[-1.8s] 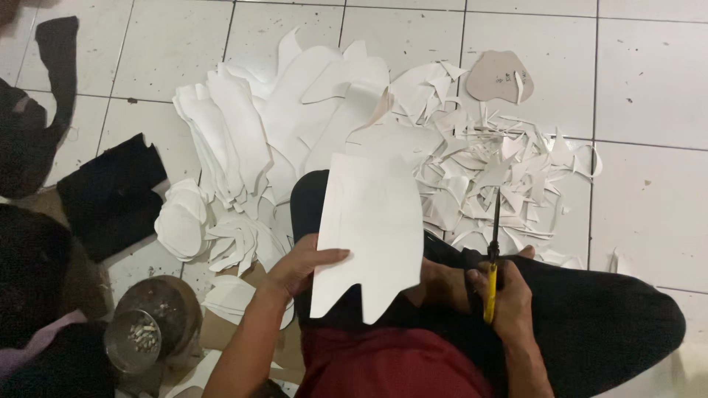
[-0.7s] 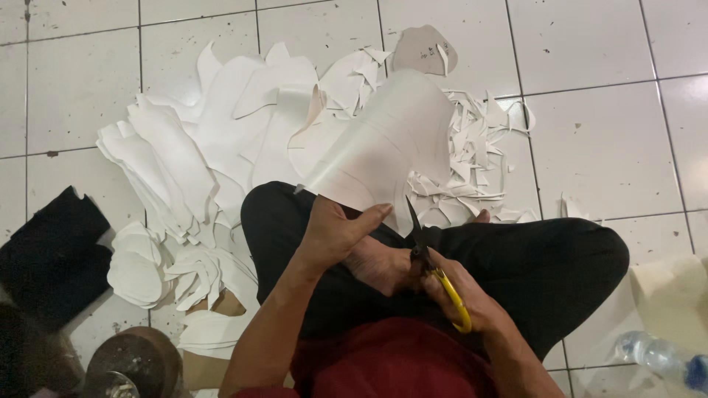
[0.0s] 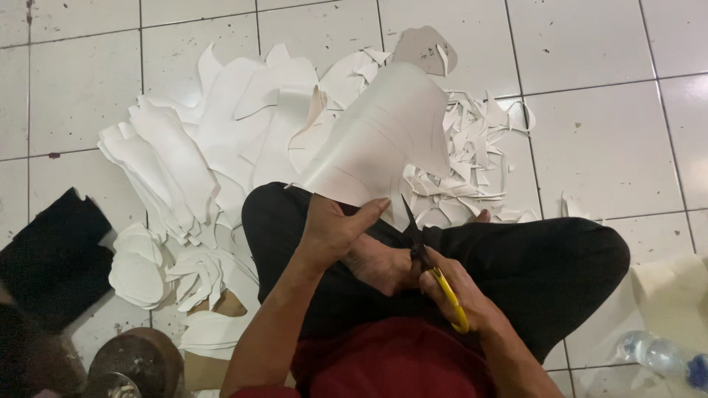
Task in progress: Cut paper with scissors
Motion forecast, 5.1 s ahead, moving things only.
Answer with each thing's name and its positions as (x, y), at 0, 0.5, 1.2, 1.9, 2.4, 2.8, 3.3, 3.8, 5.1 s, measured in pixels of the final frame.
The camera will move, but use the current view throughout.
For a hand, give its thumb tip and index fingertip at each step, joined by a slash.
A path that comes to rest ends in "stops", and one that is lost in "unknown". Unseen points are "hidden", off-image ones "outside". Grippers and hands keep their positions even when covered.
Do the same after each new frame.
white sheet with traced pattern: (374, 144) (379, 147) (397, 157) (388, 181) (370, 175) (370, 186) (365, 186) (371, 176) (385, 185)
left hand: (388, 207)/(381, 181) (391, 205)/(390, 198) (415, 213)/(404, 185) (385, 224)/(374, 194) (378, 226)/(375, 207) (381, 229)/(377, 198) (348, 210)/(285, 171) (364, 224)/(352, 176) (385, 225)/(380, 186)
right hand: (418, 279)/(416, 283) (413, 277)/(408, 283) (420, 260)/(412, 287) (428, 267)/(426, 277) (409, 282)/(401, 275) (409, 278)/(398, 272) (415, 274)/(413, 282) (411, 279)/(407, 272) (425, 265)/(415, 268)

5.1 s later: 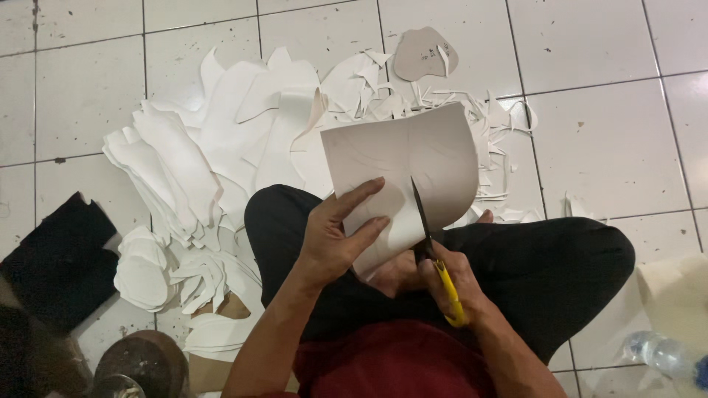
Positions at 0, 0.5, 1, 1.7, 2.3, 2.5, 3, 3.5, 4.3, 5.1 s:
yellow-handled scissors: (430, 245) (440, 243) (447, 235) (428, 255) (425, 259) (435, 253) (441, 252) (441, 248) (431, 239) (426, 247)
white sheet with traced pattern: (387, 188) (395, 209) (411, 224) (383, 232) (392, 233) (402, 239) (418, 244) (420, 244) (373, 189) (388, 175)
left hand: (387, 228)/(382, 189) (402, 241)/(404, 201) (410, 252)/(418, 230) (384, 232)/(394, 217) (383, 220)/(389, 203) (399, 232)/(405, 210) (412, 232)/(410, 208) (416, 233)/(415, 214) (379, 210)/(336, 164) (405, 214)/(386, 179)
right hand: (428, 266)/(418, 270) (434, 262)/(425, 259) (442, 256)/(429, 270) (427, 282)/(427, 285) (422, 285)/(422, 292) (421, 272)/(416, 291) (411, 272)/(413, 279) (418, 274)/(424, 275) (421, 256)/(418, 273) (423, 270)/(412, 278)

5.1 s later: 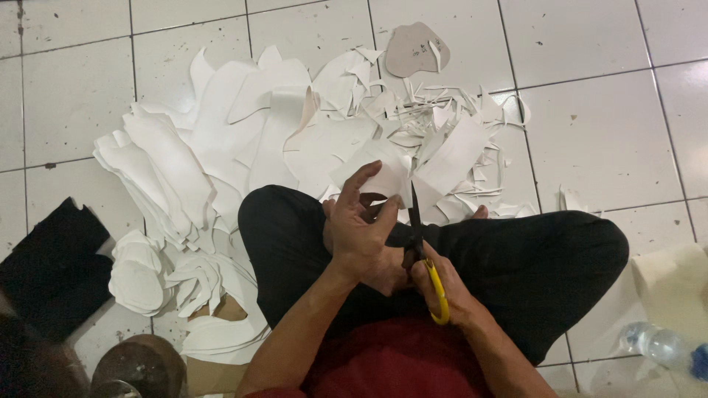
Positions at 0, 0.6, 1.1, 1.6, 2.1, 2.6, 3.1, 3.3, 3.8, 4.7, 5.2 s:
yellow-handled scissors: (419, 243) (420, 240) (423, 237) (426, 237) (430, 236) (423, 242) (425, 241) (425, 238) (423, 248) (428, 247) (435, 243)
white sheet with traced pattern: (378, 172) (383, 174) (383, 184) (384, 183) (393, 183) (384, 179) (387, 180) (387, 180) (379, 185) (389, 196) (400, 206)
left hand: (397, 211)/(376, 176) (389, 200)/(375, 176) (398, 216)/(390, 177) (399, 216)/(392, 175) (402, 209)/(386, 177) (395, 199)/(386, 172) (395, 199)/(390, 177) (395, 199)/(392, 177) (379, 217)/(383, 168) (379, 203)/(381, 181) (395, 222)/(393, 177)
right hand: (416, 267)/(406, 275) (412, 262)/(411, 282) (420, 257)/(409, 267) (422, 254)/(417, 271) (429, 250)/(420, 276) (418, 265)/(403, 258) (420, 259)/(411, 263) (421, 258)/(416, 267) (421, 277)/(419, 289) (419, 268)/(414, 264) (417, 273)/(423, 274)

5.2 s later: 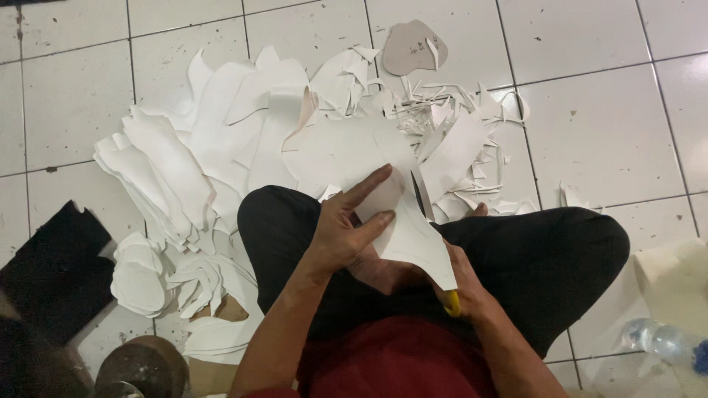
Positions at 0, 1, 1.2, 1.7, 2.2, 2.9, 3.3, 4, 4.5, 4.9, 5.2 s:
yellow-handled scissors: (434, 241) (427, 243) (427, 239) (427, 240) (430, 237) (420, 196) (422, 195) (419, 192) (422, 211) (426, 236) (426, 236)
white sheet with traced pattern: (397, 205) (388, 211) (384, 199) (384, 204) (397, 223) (420, 248) (422, 248) (428, 252) (425, 245) (407, 252) (407, 252)
left hand: (392, 221)/(389, 175) (377, 211)/(377, 189) (385, 217)/(380, 168) (387, 223)/(386, 178) (391, 223)/(391, 176) (385, 211)/(391, 183) (386, 212)/(396, 183) (390, 213)/(392, 182) (392, 212)/(391, 185) (385, 222)/(399, 195) (384, 223)/(401, 195)
right hand: (416, 272)/(422, 273) (422, 279)/(420, 272) (414, 280)/(414, 268) (414, 269)/(417, 270) (409, 282)/(409, 256) (421, 270)/(423, 271) (425, 266)/(424, 260) (431, 273)/(425, 252) (426, 279)/(415, 245) (421, 284)/(406, 255) (418, 280)/(413, 258)

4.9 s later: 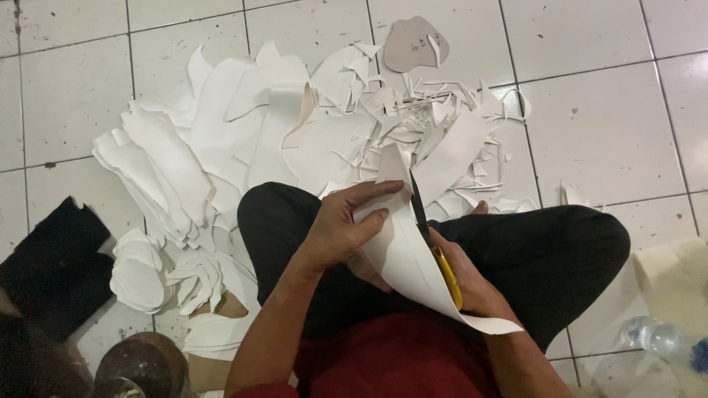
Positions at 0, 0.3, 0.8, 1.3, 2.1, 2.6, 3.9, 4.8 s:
yellow-handled scissors: (427, 233) (427, 233) (428, 234) (429, 232) (425, 224) (426, 232) (453, 217) (454, 196)
white sheet with traced pattern: (408, 249) (408, 249) (409, 251) (411, 254) (417, 256) (402, 257) (390, 254) (155, 162)
left hand: (386, 219)/(401, 192) (385, 220)/(403, 192) (385, 220)/(403, 192) (388, 218)/(402, 191) (395, 214)/(396, 187) (397, 228)/(404, 194) (381, 231)/(365, 181) (202, 254)/(200, 251)
right hand: (422, 281)/(407, 252) (419, 277)/(414, 256) (417, 273)/(417, 262) (420, 273)/(419, 263) (418, 261)/(405, 235) (425, 251)/(413, 252) (446, 230)/(442, 257) (440, 205)/(438, 224)

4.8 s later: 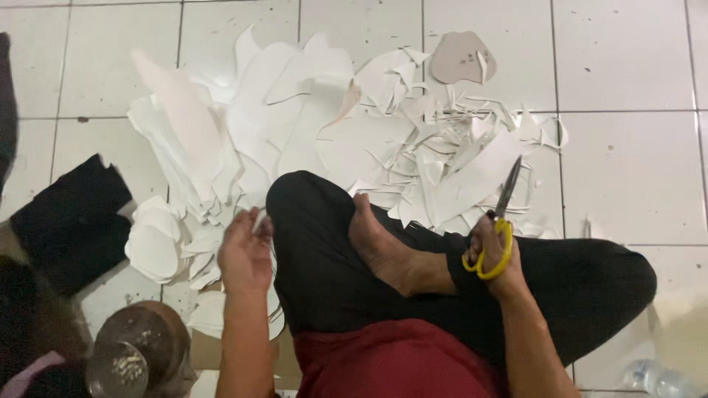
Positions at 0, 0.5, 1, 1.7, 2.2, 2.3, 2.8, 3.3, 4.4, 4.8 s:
yellow-handled scissors: (499, 214) (505, 180) (512, 169) (570, 198) (499, 242) (499, 245) (469, 255) (469, 261) (477, 250) (475, 249)
long white paper piece: (470, 179) (470, 179) (464, 185) (476, 211) (440, 264) (448, 252) (435, 157) (451, 169) (463, 177) (464, 181)
left hand: (248, 224)/(246, 221) (387, 292)/(393, 254) (500, 350)/(514, 338) (475, 259)/(484, 244) (452, 251)/(456, 240) (453, 235)/(457, 228) (447, 201)/(450, 169) (454, 209)/(455, 163) (467, 210)/(465, 175) (466, 216)/(459, 185)
right hand: (483, 220)/(477, 239) (475, 205)/(491, 212) (478, 197)/(504, 196) (524, 211)/(534, 216) (482, 257)/(474, 267) (486, 262)/(480, 274) (464, 281)/(445, 276) (464, 287)/(446, 282) (466, 265)/(452, 282) (462, 262)/(452, 279)

